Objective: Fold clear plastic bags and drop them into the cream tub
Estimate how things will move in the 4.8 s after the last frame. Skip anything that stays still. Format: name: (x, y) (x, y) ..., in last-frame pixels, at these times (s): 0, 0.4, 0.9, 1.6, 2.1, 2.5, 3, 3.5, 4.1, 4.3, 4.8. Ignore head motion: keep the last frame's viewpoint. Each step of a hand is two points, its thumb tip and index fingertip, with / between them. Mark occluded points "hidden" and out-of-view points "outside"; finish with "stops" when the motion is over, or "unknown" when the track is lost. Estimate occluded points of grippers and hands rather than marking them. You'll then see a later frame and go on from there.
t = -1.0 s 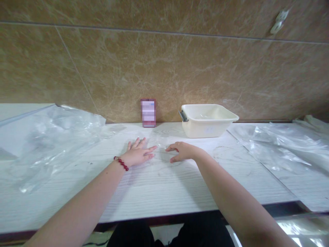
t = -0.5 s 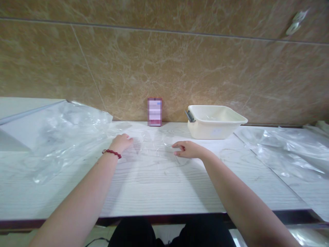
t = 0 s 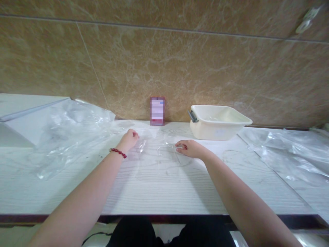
left hand: (138, 134)/(137, 134) (145, 145)/(140, 130) (144, 144)/(144, 129) (144, 145)/(145, 138) (146, 147)/(147, 146) (147, 148)/(148, 147) (142, 147)/(144, 144) (143, 151)/(145, 142) (145, 149)/(148, 144) stops
right hand: (178, 150)/(176, 147) (178, 149)/(175, 146) (178, 149)/(175, 146) (177, 149)/(175, 146) (168, 148)/(166, 141) (158, 145)/(155, 145) (158, 146)/(155, 144) (156, 148)/(156, 147) (159, 145)/(160, 147) (158, 146)/(157, 146) (162, 144)/(161, 143)

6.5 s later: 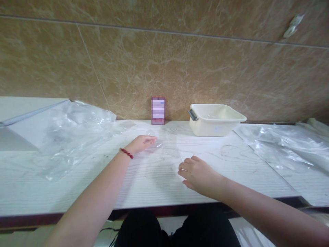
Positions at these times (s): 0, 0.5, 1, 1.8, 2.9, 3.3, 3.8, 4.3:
clear plastic bag: (162, 150) (163, 151) (161, 141) (162, 140) (161, 138) (161, 138) (162, 138) (164, 139)
left hand: (156, 141)/(158, 139) (155, 140)/(158, 139) (144, 132)/(158, 137) (154, 135)/(152, 136) unknown
right hand: (183, 181)/(181, 177) (183, 171)/(180, 172) (176, 136)/(176, 136) (173, 137)/(174, 136) (173, 135)/(174, 130) (172, 135)/(171, 133) (175, 134)/(174, 131) (177, 133)/(175, 128)

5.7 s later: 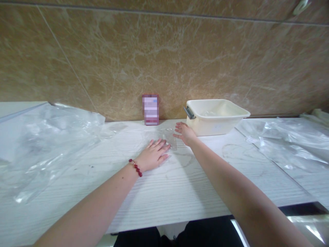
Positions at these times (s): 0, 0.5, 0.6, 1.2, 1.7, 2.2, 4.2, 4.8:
clear plastic bag: (163, 139) (160, 139) (161, 139) (164, 140) (160, 139) (164, 138) (169, 140) (172, 141)
left hand: (168, 156)/(170, 146) (169, 159)/(170, 149) (169, 159)/(170, 150) (169, 158)/(171, 147) (170, 158)/(172, 149) (159, 142)/(163, 136) (168, 150)/(163, 141) (169, 146)/(171, 147)
right hand: (180, 124)/(177, 124) (165, 138)/(160, 135) (165, 141)/(160, 136) (182, 123)/(177, 123) (165, 137)/(160, 131) (164, 140)/(160, 133) (178, 150)/(178, 150) (181, 138)/(177, 135)

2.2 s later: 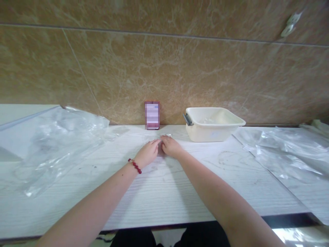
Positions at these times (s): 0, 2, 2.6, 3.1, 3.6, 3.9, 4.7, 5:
clear plastic bag: (163, 142) (167, 144) (170, 146) (167, 150) (168, 148) (168, 147) (168, 152) (170, 148)
left hand: (158, 146)/(162, 140) (166, 154)/(162, 145) (167, 150)/(169, 151) (159, 140)/(165, 139) (161, 145)/(165, 140) (159, 145)/(164, 141) (159, 144)/(162, 141) (156, 139)/(162, 134)
right hand: (163, 144)/(160, 138) (175, 154)/(176, 155) (178, 143)/(175, 140) (181, 136)/(172, 142) (176, 145)/(174, 145) (176, 144)/(173, 143) (178, 141)/(178, 142) (180, 140)/(183, 141)

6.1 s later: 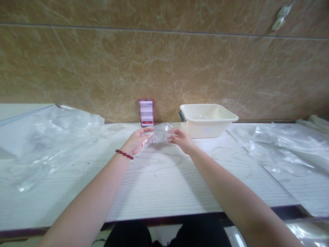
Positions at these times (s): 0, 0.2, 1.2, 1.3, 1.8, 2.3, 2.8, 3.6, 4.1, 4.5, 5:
clear plastic bag: (159, 134) (159, 136) (162, 145) (162, 144) (158, 150) (159, 153) (160, 152) (162, 151) (164, 150) (164, 150) (162, 140)
left hand: (153, 136)/(153, 130) (153, 136)/(153, 130) (151, 150)/(157, 138) (153, 151)/(158, 139) (156, 158)/(167, 145) (157, 143)/(161, 136) (168, 148)/(164, 140) (162, 153)/(160, 144) (153, 148)/(151, 146) (157, 148)/(158, 142) (155, 139)/(158, 136)
right hand: (170, 136)/(171, 134) (168, 138)/(167, 134) (174, 139)/(175, 139) (176, 134)/(175, 134) (163, 148)/(160, 141) (161, 153)/(160, 144) (161, 159)/(158, 146) (167, 156)/(168, 144) (177, 143)/(175, 140) (180, 141)/(177, 140) (169, 146)/(166, 155)

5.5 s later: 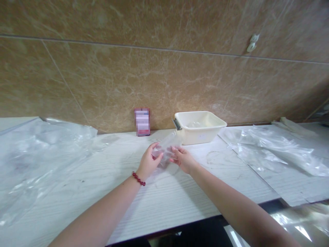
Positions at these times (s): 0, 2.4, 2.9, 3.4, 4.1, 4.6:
clear plastic bag: (166, 148) hidden (195, 127) hidden hidden hidden
left hand: (162, 153)/(159, 144) (164, 159)/(167, 155) (164, 159)/(167, 157) (164, 159)/(167, 157) (163, 160)/(167, 158) (160, 156)/(162, 157)

